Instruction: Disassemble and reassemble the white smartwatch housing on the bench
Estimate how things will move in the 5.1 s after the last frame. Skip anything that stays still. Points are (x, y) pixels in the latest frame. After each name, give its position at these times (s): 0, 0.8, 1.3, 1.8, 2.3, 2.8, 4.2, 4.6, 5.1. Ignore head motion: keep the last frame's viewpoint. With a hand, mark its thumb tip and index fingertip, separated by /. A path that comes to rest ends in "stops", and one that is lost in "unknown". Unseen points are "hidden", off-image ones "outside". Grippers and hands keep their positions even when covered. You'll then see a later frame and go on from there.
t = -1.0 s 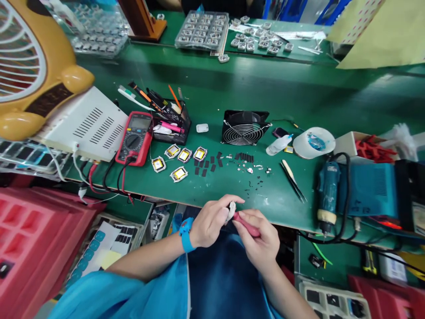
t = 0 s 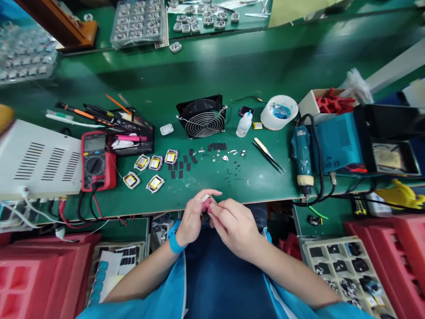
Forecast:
white smartwatch housing: (205, 198) (208, 217) (211, 237) (212, 241) (210, 240) (205, 222) (200, 198) (198, 194) (199, 195)
pink suction tool: (207, 206) (226, 239) hidden hidden hidden hidden (209, 198) (206, 193) (224, 177)
left hand: (199, 197)/(219, 196) (206, 221)/(223, 214) (206, 241)/(227, 234) (206, 239)/(229, 238) (202, 238)/(228, 239) (200, 224)/(219, 219) (206, 204)/(208, 193) (206, 202)/(204, 189) (206, 202)/(203, 191)
right hand: (213, 214)/(205, 210) (208, 247)/(209, 243) (210, 256)/(211, 267) (212, 260)/(215, 273) (210, 259)/(215, 273) (204, 244)/(205, 252) (207, 203)/(206, 202) (205, 200)/(200, 197) (206, 198)/(201, 197)

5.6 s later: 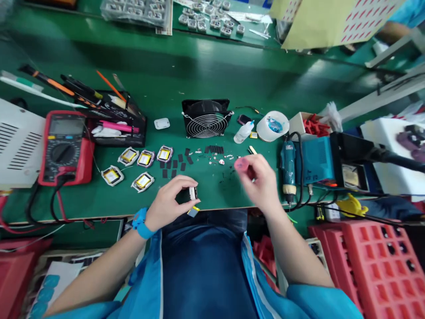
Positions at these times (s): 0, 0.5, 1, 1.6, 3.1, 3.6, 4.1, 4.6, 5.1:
pink suction tool: (242, 165) (257, 147) (248, 144) (234, 141) stops
right hand: (239, 167)/(234, 166) (252, 152)/(253, 146) (247, 146)/(248, 139) (244, 136)/(252, 132) (201, 198)/(197, 202) (203, 197)/(198, 201) (204, 199)/(198, 201) (260, 172)/(265, 173) (258, 176)/(260, 172)

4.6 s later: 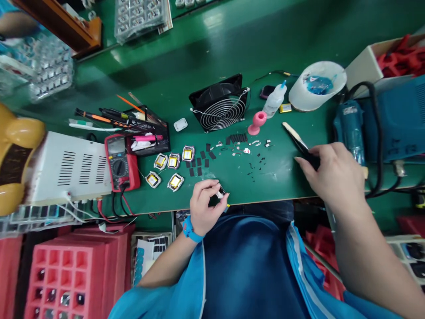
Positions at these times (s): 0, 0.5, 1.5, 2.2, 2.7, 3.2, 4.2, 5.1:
black tweezers: (304, 152) (299, 145) (251, 225) (250, 223) (253, 226) (255, 220) (253, 226) (255, 217)
right hand: (299, 154)/(307, 154) (296, 160)/(299, 154) (234, 206)/(225, 202) (231, 204)/(224, 199) (232, 205)/(225, 200) (235, 206)/(226, 201) (230, 206)/(227, 200) (234, 203)/(226, 200)

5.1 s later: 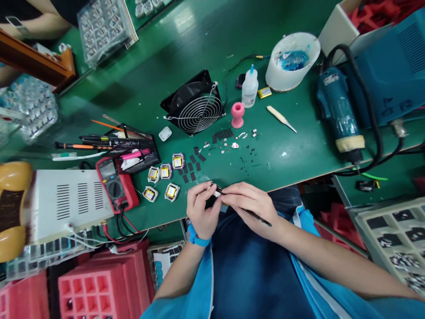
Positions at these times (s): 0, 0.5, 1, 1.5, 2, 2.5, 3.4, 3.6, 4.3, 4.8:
white smartwatch housing: (217, 193) (217, 193) (217, 194) (216, 193) (212, 191) (213, 197) (209, 200) (209, 199) (207, 196) (209, 195)
black tweezers: (252, 214) (246, 217) (249, 213) (259, 217) (285, 144) (291, 148) stops
left hand: (219, 192)/(216, 187) (219, 192)/(216, 188) (217, 192)/(216, 188) (220, 193)/(216, 188) (221, 195)/(211, 183) (217, 198)/(214, 187) (218, 202)/(210, 194) (217, 202)/(211, 194) (219, 202)/(211, 188) (219, 201)/(211, 187)
right hand: (229, 204)/(219, 203) (227, 203)/(216, 200) (227, 203)/(218, 204) (232, 207)/(225, 207) (270, 152)/(282, 151) (216, 202)/(205, 195) (217, 202)/(208, 197) (217, 202)/(207, 196) (218, 198)/(204, 189) (218, 197)/(206, 188)

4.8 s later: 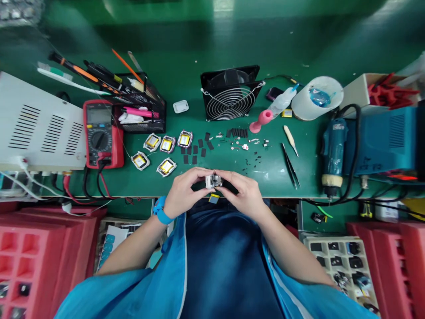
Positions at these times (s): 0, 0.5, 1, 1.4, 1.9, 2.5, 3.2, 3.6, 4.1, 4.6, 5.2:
white smartwatch housing: (210, 182) (210, 183) (213, 183) (201, 181) (209, 189) (218, 197) (220, 218) (219, 219) (221, 220) (220, 220) (221, 214)
smartwatch screen with metal back: (217, 181) (218, 182) (219, 181) (207, 182) (216, 188) (224, 196) (232, 211) (234, 214) (237, 212) (235, 211) (232, 209)
left hand: (217, 191)/(214, 176) (217, 191)/(214, 175) (218, 192)/(215, 178) (211, 192)/(207, 175) (216, 196)/(216, 181) (223, 208)/(222, 188) (226, 220)/(226, 207) (228, 226)/(224, 210) (232, 232)/(227, 209) (232, 230)/(225, 207) (232, 228)/(226, 202)
right hand: (218, 187)/(211, 174) (218, 187)/(212, 174) (219, 188)/(214, 176) (210, 190)/(205, 172) (215, 197)/(211, 179) (222, 208)/(221, 187) (233, 224)/(230, 202) (236, 229)/(233, 203) (240, 230)/(238, 203) (239, 229)/(236, 201) (233, 222)/(230, 198)

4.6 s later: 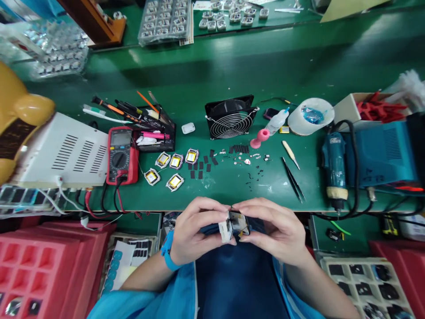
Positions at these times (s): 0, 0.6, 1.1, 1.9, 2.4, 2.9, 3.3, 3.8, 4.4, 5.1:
white smartwatch housing: (225, 230) (226, 225) (228, 206) (222, 206) (227, 214) (232, 226) (231, 217) (234, 214) (232, 210) (223, 204)
smartwatch screen with metal back: (238, 222) (236, 220) (235, 204) (230, 204) (235, 211) (241, 221) (240, 214) (242, 211) (239, 207) (237, 204)
left hand: (237, 242)/(229, 218) (237, 240)/(229, 214) (236, 218)/(232, 198) (228, 216)/(226, 195) (234, 227)/(231, 203) (235, 231)/(236, 215) (236, 230)/(235, 207) (235, 228)/(235, 204) (232, 221)/(231, 202) (230, 220)/(226, 196)
right hand: (243, 240)/(238, 213) (237, 233)/(233, 210) (233, 214)/(230, 194) (230, 212)/(225, 194) (234, 223)/(230, 200) (239, 235)/(236, 207) (238, 227)/(236, 203) (237, 225)/(235, 203) (234, 220)/(234, 200) (233, 214)/(234, 194)

